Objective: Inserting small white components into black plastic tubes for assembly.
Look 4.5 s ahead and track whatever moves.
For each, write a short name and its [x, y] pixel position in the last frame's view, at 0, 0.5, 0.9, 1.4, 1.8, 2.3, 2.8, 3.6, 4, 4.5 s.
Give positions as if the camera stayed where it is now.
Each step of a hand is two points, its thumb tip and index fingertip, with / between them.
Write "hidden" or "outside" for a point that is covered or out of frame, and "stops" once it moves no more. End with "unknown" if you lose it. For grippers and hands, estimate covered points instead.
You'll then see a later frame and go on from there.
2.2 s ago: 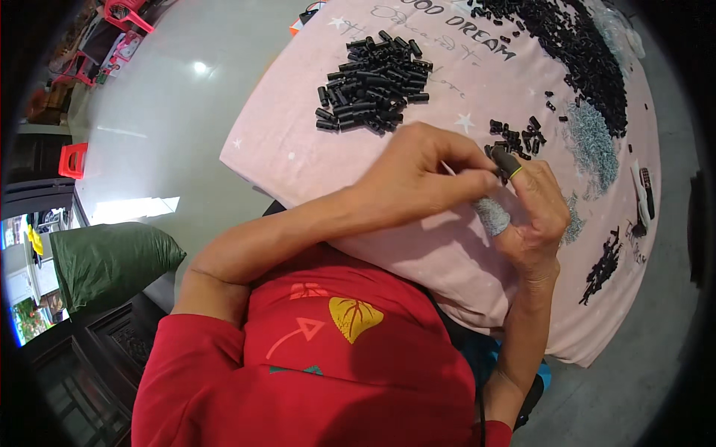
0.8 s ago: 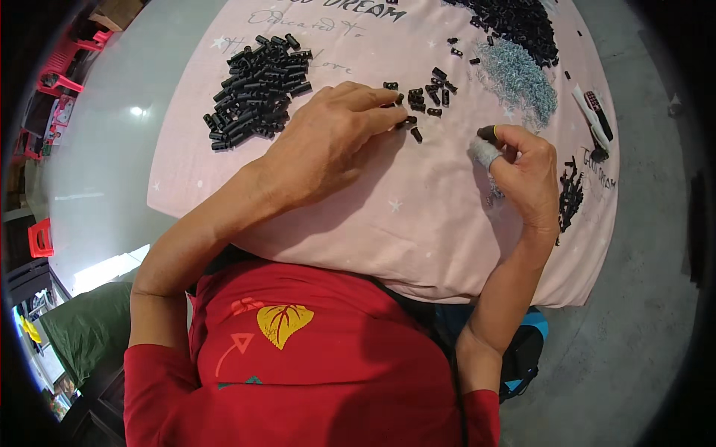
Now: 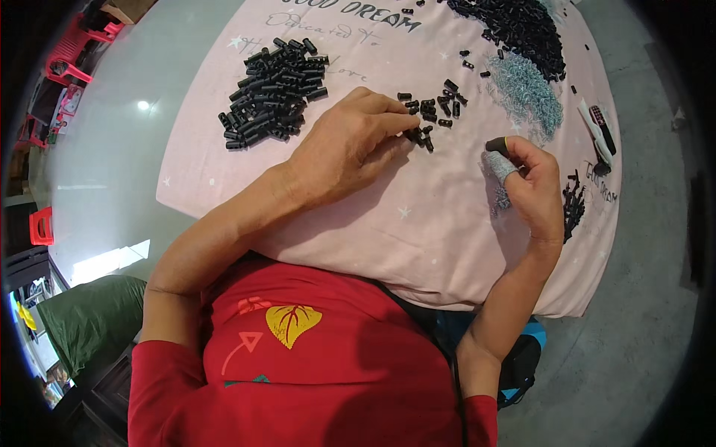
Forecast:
small black plastic tube: hidden [406, 127] [400, 130] [438, 120] hidden hidden hidden [431, 138] [430, 132] [409, 110]
left hand: [403, 145]/[416, 121] [398, 141]/[407, 117] [399, 142]/[403, 125] [421, 112]/[427, 103] [416, 112]/[421, 103] [423, 139]/[436, 127] [421, 135]/[433, 128] [421, 132]/[429, 124] [416, 132]/[425, 126] [402, 116]/[415, 107]
right hand: [494, 163]/[491, 151] [498, 156]/[494, 140] [490, 153]/[485, 137] [469, 145]/[466, 122] [463, 139]/[463, 124] [461, 150]/[453, 126] [454, 151]/[445, 130] [445, 143]/[441, 124] [458, 130]/[451, 118] [445, 152]/[446, 139]

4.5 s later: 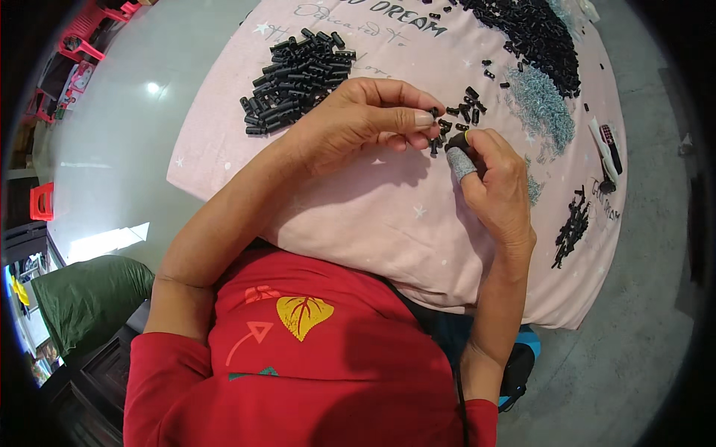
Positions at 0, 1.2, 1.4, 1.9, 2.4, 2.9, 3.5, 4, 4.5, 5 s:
small black plastic tube: [434, 113] [448, 131] [449, 135] [454, 142] [451, 144] [448, 141] [452, 139] [454, 146] [450, 150] [451, 153]
left hand: [428, 118]/[439, 111] [442, 136]/[451, 133] [443, 143]/[454, 140] [445, 151]/[454, 142] [442, 154]/[449, 143] [439, 149]/[444, 141] [439, 145]/[445, 137] [444, 144]/[450, 147] [441, 142]/[448, 150] [447, 149]/[448, 165]
right hand: [462, 157]/[464, 144] [466, 144]/[467, 124] [465, 149]/[465, 129] [471, 153]/[473, 130] [466, 152]/[466, 133] [464, 150]/[461, 131] [445, 154]/[456, 113] [450, 152]/[458, 121] [449, 158]/[457, 133] [455, 166]/[459, 137]

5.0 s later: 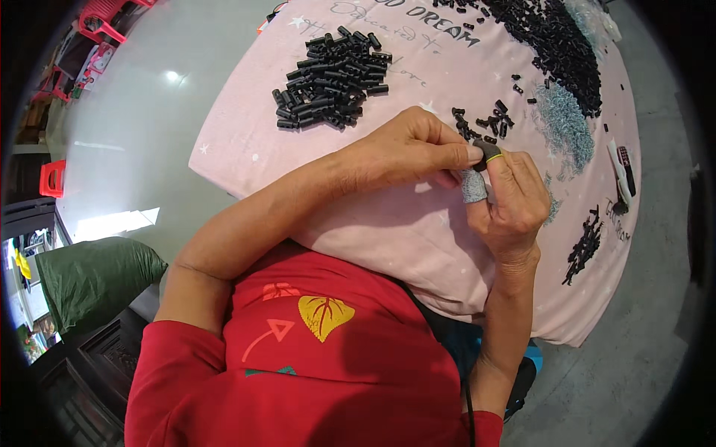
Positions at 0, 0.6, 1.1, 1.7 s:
left hand: [476, 160]/[475, 175] [323, 67]/[321, 50] [336, 72]/[324, 35] [451, 166]/[476, 144]
right hand: [481, 177]/[488, 150] [481, 158]/[485, 151] [535, 173]/[537, 160] [530, 189]/[529, 172]

